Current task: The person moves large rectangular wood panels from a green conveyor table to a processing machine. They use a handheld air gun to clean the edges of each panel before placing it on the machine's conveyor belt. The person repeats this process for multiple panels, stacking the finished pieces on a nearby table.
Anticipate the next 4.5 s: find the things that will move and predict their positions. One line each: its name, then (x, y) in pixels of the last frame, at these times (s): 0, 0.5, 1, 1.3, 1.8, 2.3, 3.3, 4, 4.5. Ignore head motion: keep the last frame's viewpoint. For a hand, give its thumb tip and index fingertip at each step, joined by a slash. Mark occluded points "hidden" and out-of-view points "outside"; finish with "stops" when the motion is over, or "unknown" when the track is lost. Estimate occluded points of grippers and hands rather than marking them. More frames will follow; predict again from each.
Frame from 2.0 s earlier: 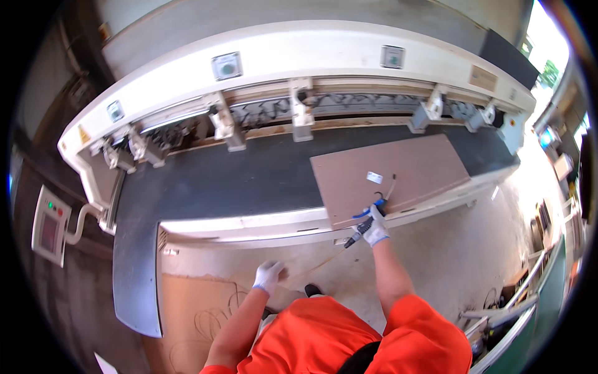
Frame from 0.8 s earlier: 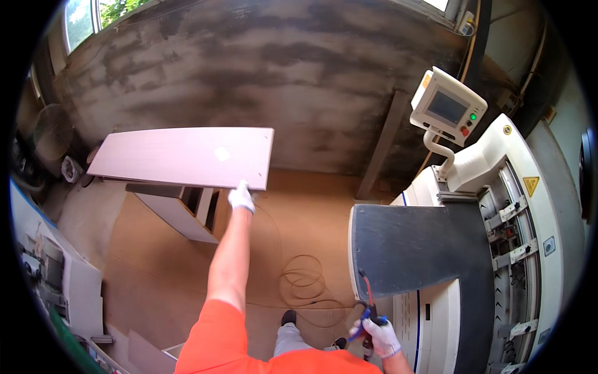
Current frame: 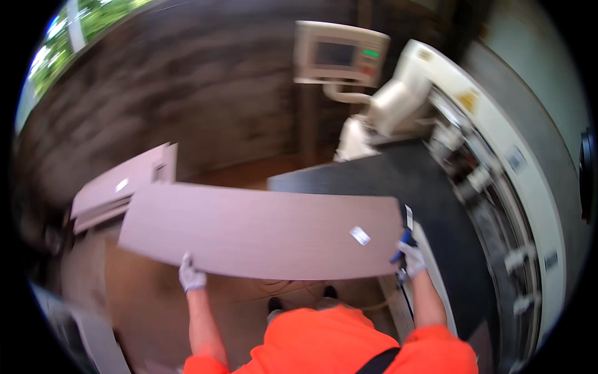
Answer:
blue and black air gun: (405, 243) (417, 225) (431, 210) (433, 204) (438, 200) (503, 196) (391, 282) (459, 314) outside
long pinkish-brown wood panel: (266, 234) (361, 233) (372, 224) (378, 217) (380, 215) (368, 217) (344, 225) stops
left hand: (187, 253)/(191, 248) (281, 287)/(286, 281) (236, 293)/(238, 293) (251, 287)/(250, 289) (251, 277)/(249, 280) (250, 276)/(251, 279) (251, 273)/(257, 280) outside outside
right hand: (398, 245)/(402, 237) (412, 234)/(418, 231) (423, 217)/(429, 216) (426, 211)/(432, 210) (431, 205)/(432, 209) (498, 201)/(501, 204) (392, 293)/(396, 294) (455, 317)/(455, 317) outside

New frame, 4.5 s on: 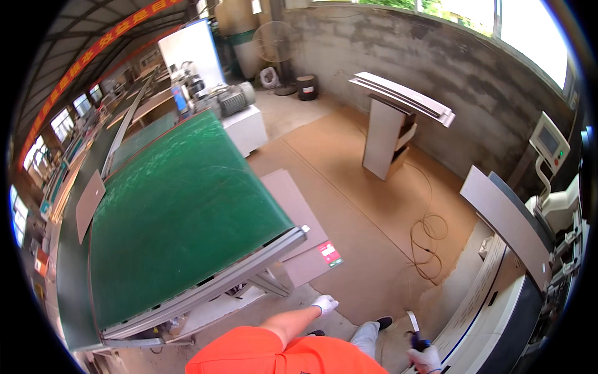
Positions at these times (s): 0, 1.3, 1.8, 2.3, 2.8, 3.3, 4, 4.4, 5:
blue and black air gun: (418, 341) (292, 370) (203, 365) (198, 371) (205, 373) (221, 370) (252, 373) outside (282, 373)
left hand: (338, 302)/(333, 304) (236, 354)/(239, 357) (182, 362)/(183, 364) (195, 356)/(198, 358) (189, 354)/(192, 357) (198, 360)/(199, 361) (206, 355)/(206, 354) (231, 357)/(232, 356) (232, 352)/(233, 351)
right hand: (410, 351)/(411, 351) outside (207, 371)/(211, 369) outside outside outside outside outside outside

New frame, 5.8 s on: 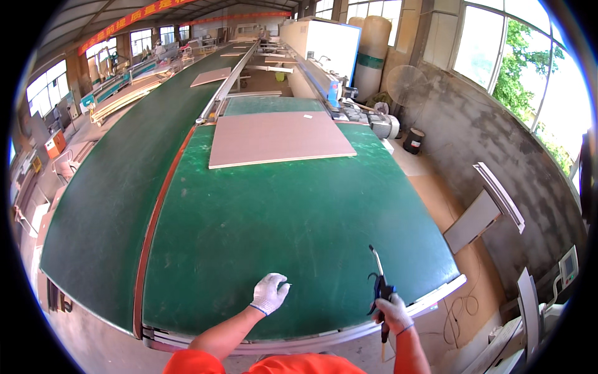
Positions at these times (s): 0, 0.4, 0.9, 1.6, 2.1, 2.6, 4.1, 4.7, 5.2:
blue and black air gun: (382, 290) (347, 194) (308, 167) (260, 172) (215, 174) (266, 243) hidden hidden hidden
long pinkish-brown wood panel: (529, 309) (529, 309) (529, 309) (529, 309) (529, 309) (529, 309) (529, 309) (529, 309) (515, 326)
wide pinkish-brown wood panel: (278, 137) (278, 137) (278, 137) (278, 137) (181, 146) (133, 148) hidden hidden hidden
left hand: (288, 285)/(284, 280) (252, 266)/(243, 255) (194, 265)/(187, 256) (211, 202)/(211, 200) (192, 167)/(198, 170) (87, 180)/(87, 177) (415, 368)/(412, 367) (500, 334)/(497, 336) (510, 291)/(506, 295)
right hand: (380, 303)/(378, 304) (343, 199)/(345, 201) (304, 171)/(306, 175) (252, 172)/(253, 177) (212, 180)/(213, 181) (262, 253)/(263, 252) outside unknown

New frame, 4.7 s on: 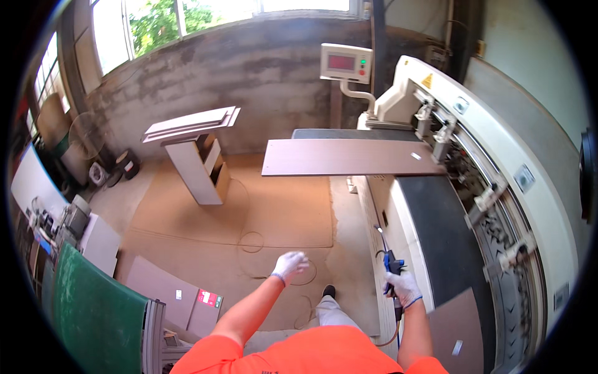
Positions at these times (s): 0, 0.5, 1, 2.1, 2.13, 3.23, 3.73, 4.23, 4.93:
blue and black air gun: (392, 265) (391, 199) (337, 164) (294, 122) (296, 122) (364, 193) (375, 186) (402, 168) (454, 131)
long pinkish-brown wood panel: (353, 157) (352, 169) (327, 187) (278, 113) (283, 113) (352, 179) (358, 171) (362, 170) (357, 167)
left hand: (302, 255)/(305, 255) (276, 183)/(279, 189) (235, 190)/(238, 193) (224, 70)/(224, 69) (234, 64)/(234, 64) (291, 156)/(286, 151) (260, 172)/(263, 180) (270, 163)/(270, 171) (271, 162)/(271, 171)
right hand: (391, 274)/(392, 278) (383, 205)/(383, 208) (331, 170)/(334, 172) (283, 126)/(288, 120) (285, 126)/(290, 120) (357, 185)/(355, 189) (370, 179)/(367, 183) (399, 165)/(397, 168) (447, 134)/(450, 141)

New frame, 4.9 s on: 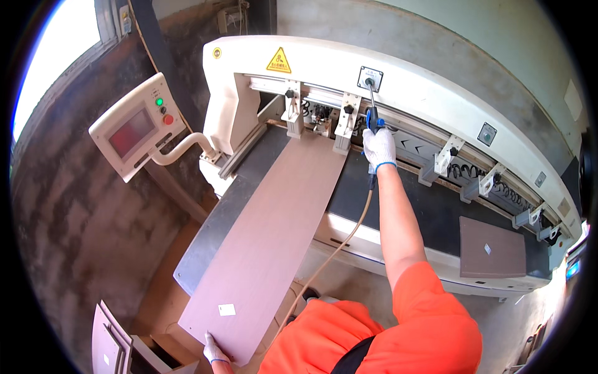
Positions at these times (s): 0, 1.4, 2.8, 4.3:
blue and black air gun: (373, 120) (339, 317) (434, 369) (410, 250)
long pinkish-brown wood panel: (271, 238) (261, 286) stops
left hand: (207, 332)/(215, 334) (332, 363)/(337, 361) (467, 348)/(468, 343) outside
right hand: (369, 131)/(373, 134) (352, 323)/(350, 312) (440, 363)/(430, 364) (408, 258)/(407, 260)

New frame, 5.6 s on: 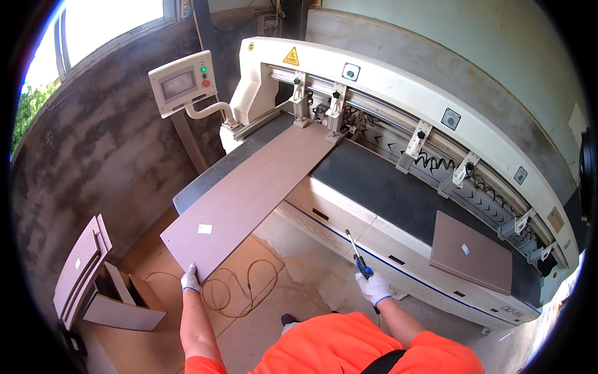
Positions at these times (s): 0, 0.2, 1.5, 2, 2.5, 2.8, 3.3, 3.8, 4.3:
long pinkish-brown wood panel: (254, 190) (249, 190) (376, 343) hidden hidden hidden hidden hidden hidden
left hand: (192, 262)/(195, 263) (189, 262)/(191, 262) outside unknown
right hand: (357, 275)/(365, 279) (358, 268)/(364, 271) (354, 239)/(342, 249) outside unknown

